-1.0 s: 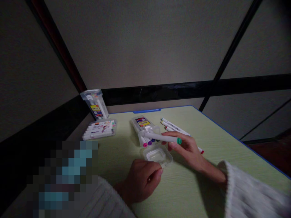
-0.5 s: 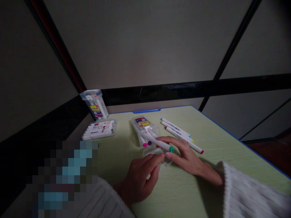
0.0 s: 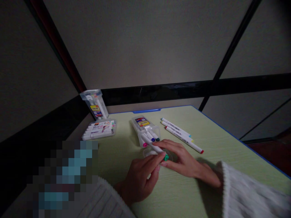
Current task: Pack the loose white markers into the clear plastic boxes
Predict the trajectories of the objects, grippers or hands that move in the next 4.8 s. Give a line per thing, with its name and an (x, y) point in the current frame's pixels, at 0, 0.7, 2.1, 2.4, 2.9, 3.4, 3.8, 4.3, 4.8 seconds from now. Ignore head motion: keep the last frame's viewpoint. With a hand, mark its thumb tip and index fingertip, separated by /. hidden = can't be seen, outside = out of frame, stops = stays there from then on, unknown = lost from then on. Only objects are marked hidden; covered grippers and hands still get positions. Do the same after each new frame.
white marker with green ends: (156, 148) (152, 147) (145, 142) (145, 142) (144, 140) stops
left hand: (158, 166)/(168, 156) (154, 161)/(161, 156) (145, 152)/(150, 149) (146, 151)/(149, 148) (145, 150)/(148, 146) (144, 150)/(148, 146) (144, 149)/(148, 145) stops
right hand: (160, 166)/(152, 146) (161, 161)/(153, 150) (153, 162)/(145, 145) (152, 162)/(145, 144) (150, 161)/(144, 142) (150, 163)/(144, 141) stops

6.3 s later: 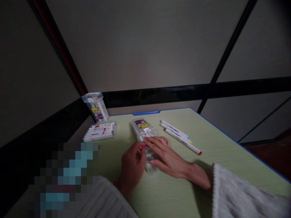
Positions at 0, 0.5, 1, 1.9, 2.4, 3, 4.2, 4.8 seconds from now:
left hand: (143, 149)/(146, 147) (143, 150)/(147, 148) (144, 151)/(148, 149) (160, 168)/(158, 171) (157, 165)/(156, 169) (158, 166)/(157, 168) (158, 165)/(158, 170) (158, 165)/(157, 171)
right hand: (149, 161)/(143, 142) (159, 153)/(152, 148) (166, 140)/(162, 140) (175, 135)/(172, 136) (176, 136)/(176, 136) (176, 138)/(178, 139) (175, 139)/(178, 141) (174, 140)/(176, 140)

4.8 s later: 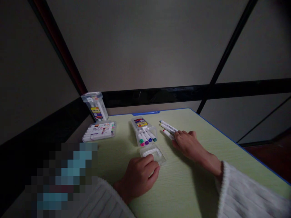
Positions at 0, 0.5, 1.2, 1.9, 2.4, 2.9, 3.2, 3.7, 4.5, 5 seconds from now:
white marker with red ends: (179, 141) (179, 137) (178, 137) (176, 138) (174, 143) (172, 151) (170, 157) (168, 160) (165, 157) (162, 152)
left hand: (158, 165)/(158, 171) (158, 165)/(157, 171) (159, 166)/(158, 171) (159, 166)/(159, 172) (154, 161)/(159, 156) (152, 160)/(155, 150) (154, 160)/(156, 153) (157, 162)/(157, 160) (152, 157)/(152, 158) (148, 155)/(149, 158)
right hand: (174, 140)/(176, 140) (174, 138)/(176, 140) (169, 136)/(170, 138) (167, 137)/(167, 138) (164, 142)/(167, 146) (160, 153)/(167, 154) (159, 160)/(166, 159) (157, 166)/(164, 161) (159, 160)/(167, 159) (161, 153)/(171, 151)

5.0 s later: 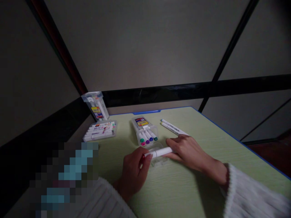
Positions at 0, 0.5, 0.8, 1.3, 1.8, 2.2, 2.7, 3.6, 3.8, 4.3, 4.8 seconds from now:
white marker with red ends: (163, 151) (165, 152) (165, 152) (164, 150) (163, 148) (161, 147) (164, 145) (164, 146) (164, 146) (164, 149) (165, 150)
left hand: (149, 154)/(149, 158) (149, 157)/(149, 165) (148, 156)/(147, 167) (148, 154)/(149, 158) (148, 155)/(149, 155) (145, 152)/(149, 153) (146, 152)/(149, 157) (154, 163)/(155, 155) (154, 164)/(156, 157) (155, 167)/(157, 159) (157, 168)/(157, 161)
right hand: (162, 153)/(172, 150) (168, 139)/(176, 145) (168, 140)/(176, 144) (169, 138)/(177, 143) (173, 137)/(179, 144) (173, 143)/(176, 143) (175, 130)/(177, 136) (173, 128)/(173, 130) (173, 129)/(173, 129) (172, 129)/(173, 131) (172, 129)/(175, 134)

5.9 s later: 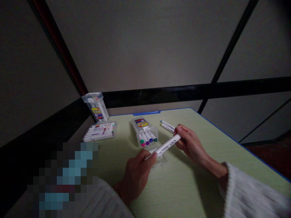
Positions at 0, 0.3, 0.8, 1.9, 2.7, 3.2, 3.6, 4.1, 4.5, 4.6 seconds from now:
left hand: (154, 161)/(160, 158) (155, 164)/(163, 162) (161, 169)/(160, 162) (157, 168)/(157, 160) (154, 162)/(158, 156) (157, 164)/(161, 159) (160, 169)/(159, 162) (154, 162)/(154, 162) (150, 158)/(152, 163) (149, 157)/(151, 162)
right hand: (176, 127)/(178, 137) (173, 129)/(179, 137) (173, 129)/(178, 138) (176, 128)/(179, 137) (177, 131)/(176, 135) (181, 124)/(175, 137) (177, 127)/(174, 135) (176, 128)/(174, 136) (177, 131)/(176, 137) (177, 132)/(175, 136)

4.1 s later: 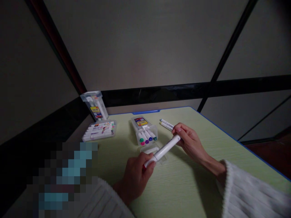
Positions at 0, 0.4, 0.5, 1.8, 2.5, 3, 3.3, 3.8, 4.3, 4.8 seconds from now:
white marker with red ends: (165, 150) (163, 147) (163, 146) (163, 143) (164, 144) (164, 147) (164, 148) (166, 148) stops
left hand: (154, 161)/(154, 160) (149, 156)/(151, 161) (148, 156)/(150, 161) (143, 147)/(146, 156) (145, 150)/(148, 160) (156, 161)/(156, 157) (156, 162)/(157, 163) (156, 162)/(158, 163) (155, 162)/(157, 161) (155, 159)/(157, 156)
right hand: (175, 127)/(173, 134) (176, 129)/(175, 135) (176, 130)/(175, 134) (174, 134)/(174, 133) (174, 132)/(178, 139) (175, 127)/(182, 137) (175, 128)/(175, 135) (176, 127)/(177, 135) (177, 128)/(179, 137) (178, 129)/(179, 137)

